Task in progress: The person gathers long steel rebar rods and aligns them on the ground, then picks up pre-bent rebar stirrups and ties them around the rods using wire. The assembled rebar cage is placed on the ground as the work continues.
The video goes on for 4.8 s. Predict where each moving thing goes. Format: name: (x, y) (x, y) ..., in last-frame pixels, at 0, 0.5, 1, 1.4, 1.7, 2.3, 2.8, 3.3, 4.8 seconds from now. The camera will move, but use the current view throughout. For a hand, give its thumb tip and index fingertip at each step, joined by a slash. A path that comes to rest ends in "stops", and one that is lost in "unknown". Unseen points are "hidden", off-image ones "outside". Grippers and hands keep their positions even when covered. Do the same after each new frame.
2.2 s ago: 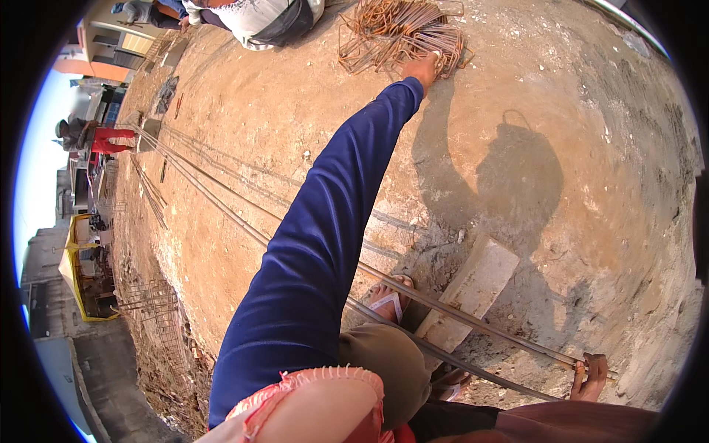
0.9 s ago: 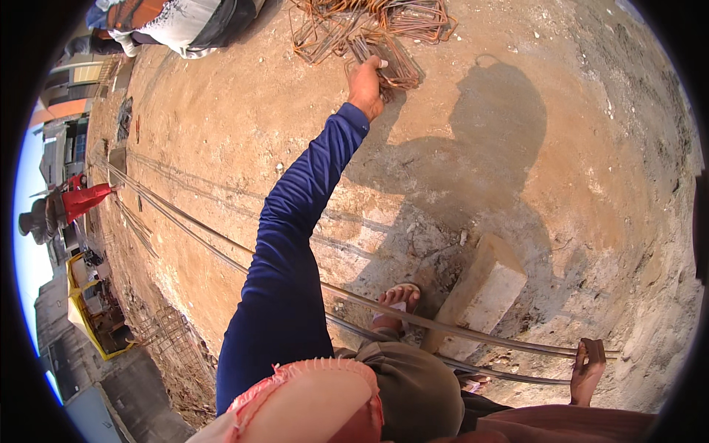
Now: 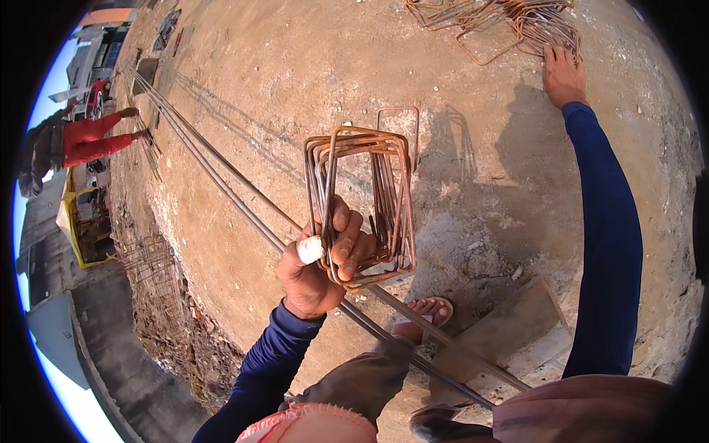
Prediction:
bundle of rusty rebar stirrups: (360, 205) (295, 291) (360, 419) outside outside (309, 409) (277, 396) (281, 383) (297, 416)
small bunch of rusty rebar stirrups: (554, 39) (547, 85) (472, 436) outside hidden hidden hidden hidden hidden
left hand: (311, 242)/(336, 226) (254, 320)/(280, 301) (336, 428)/(362, 409) outside outside (287, 400)/(295, 404) (260, 391)/(266, 388) (266, 379)/(273, 380) (286, 416)/(300, 417)
right hand: (551, 66)/(549, 47) (564, 92)/(564, 93) outside/(487, 427) outside outside unknown

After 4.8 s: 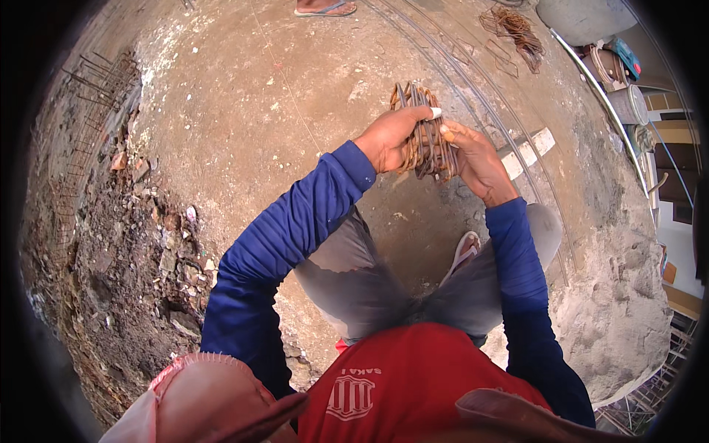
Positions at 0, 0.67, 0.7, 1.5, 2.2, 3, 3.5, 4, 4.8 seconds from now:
bundle of rusty rebar stirrups: (423, 133) (364, 200) (365, 200) (327, 198) (345, 200) (305, 213) (330, 204) (328, 202) (333, 207)
rectangular rebar stirrup: hidden hidden hidden hidden (363, 204) (384, 188) (392, 192) (371, 194) (392, 198)
left hand: (430, 112)/(441, 120) (365, 191)/(372, 194) (367, 192)/(372, 195) (332, 193)/(334, 193) (349, 196)/(351, 195) (295, 209)/(305, 202) (327, 200)/(335, 195) (334, 201)/(337, 198) (335, 207)/(342, 202)
right hand: (446, 129)/(434, 127) (379, 199)/(373, 196) (378, 199)/(373, 196) (387, 196)/(386, 191) (360, 204)/(359, 201) (383, 181)/(375, 182) (388, 205)/(395, 197) (379, 202)/(374, 199) (354, 196)/(351, 194)

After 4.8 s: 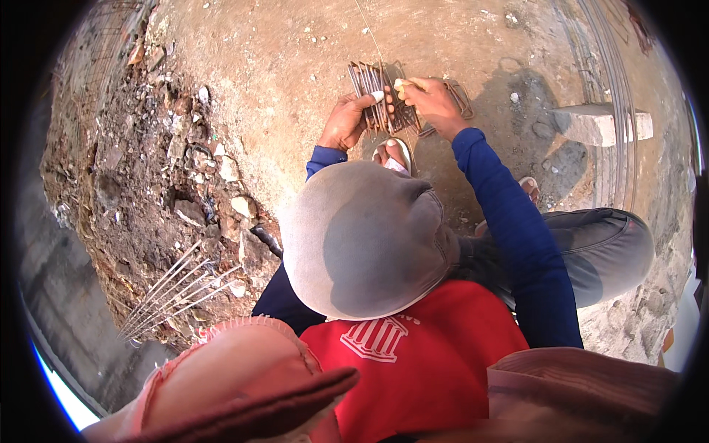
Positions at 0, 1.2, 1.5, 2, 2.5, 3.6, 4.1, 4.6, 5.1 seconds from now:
bundle of rusty rebar stirrups: (374, 96) (386, 95) (389, 95) (345, 87) (337, 87) (374, 82) (386, 92) (332, 93) (358, 88)
rectangular rebar stirrup: (405, 97) (407, 97) (408, 97) (450, 89) (426, 100) (429, 106) stops
rectangular rebar stirrup: hidden hidden hidden hidden hidden hidden (414, 88) (417, 110) (424, 110)
left hand: (376, 97)/(387, 92) (393, 102)/(395, 92) (405, 111)/(400, 97) (357, 94)/(355, 82) (349, 92)/(347, 79) (386, 92)/(385, 79) (397, 105)/(401, 93) (338, 92)/(347, 86) (367, 91)/(373, 82)
right hand: (405, 88)/(401, 86) (408, 93)/(404, 90) (411, 90)/(407, 89) (447, 84)/(438, 82) (436, 109)/(428, 105) (443, 128)/(438, 128) (419, 93)/(412, 93) (427, 131)/(421, 122) (438, 124)/(432, 115)

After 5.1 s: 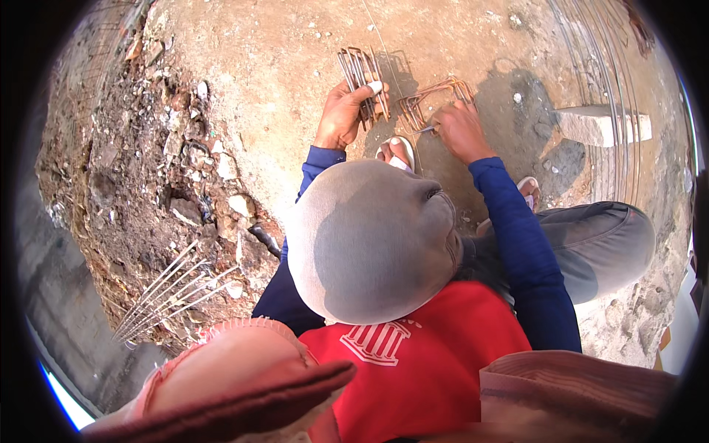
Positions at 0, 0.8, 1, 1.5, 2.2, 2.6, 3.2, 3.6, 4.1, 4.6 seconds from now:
bundle of rusty rebar stirrups: (363, 84) (374, 75) (371, 74) (390, 76) (394, 80) (374, 80) (419, 67) (429, 62) (422, 57) (410, 49)
stack of aligned rebar stirrups: hidden (448, 86) (444, 87) (410, 83) (410, 90) (423, 77) hidden hidden hidden (463, 69)
left hand: (372, 87)/(378, 79) (383, 74)/(391, 70) (373, 71)/(386, 67) (393, 77)/(403, 74) (396, 81)/(402, 83) (372, 76)/(384, 79) (421, 64)/(428, 65) (435, 57)/(437, 58) (427, 54)/(429, 55) (410, 42)/(417, 46)
right hand: (441, 123)/(435, 113) (452, 87)/(441, 87) (448, 91)/(436, 90) (423, 96)/(414, 83) (406, 76)/(399, 75) (422, 84)/(421, 86) (445, 82)/(445, 80) (451, 75)/(450, 74) (453, 70)/(453, 70) (469, 68)/(474, 64)

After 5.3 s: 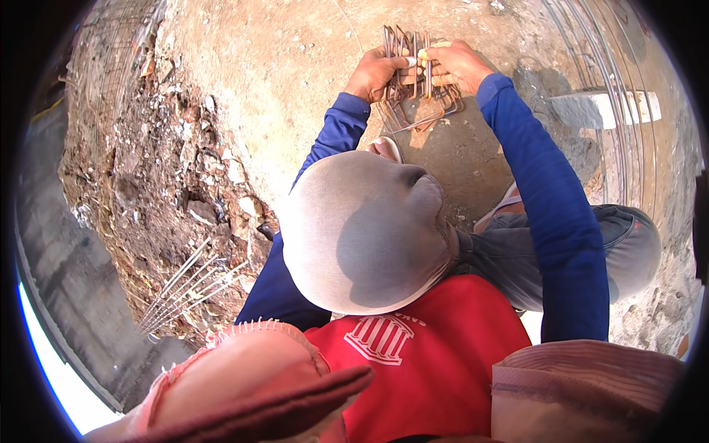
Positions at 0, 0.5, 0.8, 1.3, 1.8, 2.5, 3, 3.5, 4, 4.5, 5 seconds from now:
bundle of rusty rebar stirrups: (400, 62) (396, 63) (389, 64) (387, 65) (380, 65) (384, 66) (382, 61) (381, 60) (378, 60) (350, 76) (364, 60)
stack of aligned rebar stirrups: (428, 64) (425, 64) (428, 64) (423, 62) (417, 57) (410, 62) (412, 62) (416, 61) (411, 63) (418, 61) (406, 68)
left hand: (407, 59)/(409, 57) (398, 58)/(409, 59) (390, 63)/(397, 65) (394, 66)/(396, 66) (386, 71)/(390, 65) (387, 71)/(393, 64) (391, 62)/(397, 55) (392, 62)/(399, 59) (389, 68)/(393, 64) (358, 70)/(369, 70) (369, 57)/(376, 58)
right hand: (424, 51)/(424, 57) (422, 54)/(419, 57) (423, 54)/(422, 60) (416, 54)/(415, 59) (405, 54)/(408, 54) (399, 54)/(404, 56) (406, 58)/(405, 58) (408, 60)/(407, 57) (405, 62)/(404, 61) (413, 63)/(412, 63) (404, 65)/(401, 67)

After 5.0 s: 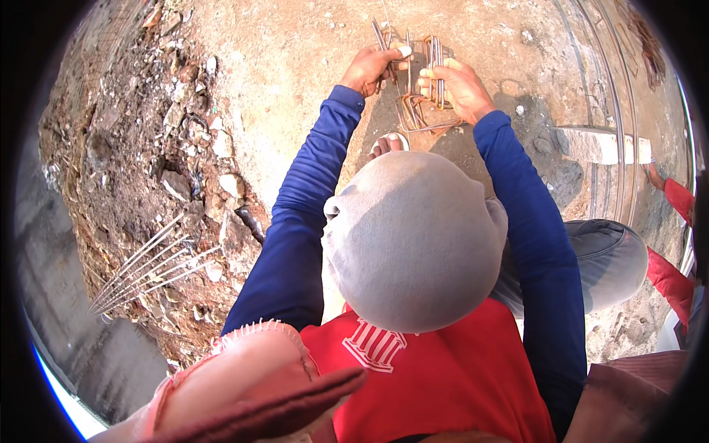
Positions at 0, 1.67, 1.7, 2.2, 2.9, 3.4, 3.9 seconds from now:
bundle of rusty rebar stirrups: (392, 53) (369, 60) (369, 60) (396, 62) (385, 62) (379, 67) (390, 64)
stack of aligned rebar stirrups: (435, 71) (474, 62) (475, 62) (433, 60) (412, 57) stops
left hand: (399, 51)/(404, 54) (385, 62)/(383, 70) (384, 60)/(383, 68) (408, 73)/(412, 73) (390, 60)/(400, 65) (377, 58)/(388, 61) (394, 64)/(402, 63)
right hand: (435, 67)/(429, 69) (461, 57)/(464, 63) (462, 56)/(463, 62) (426, 49)/(419, 53) (403, 65)/(408, 62) stops

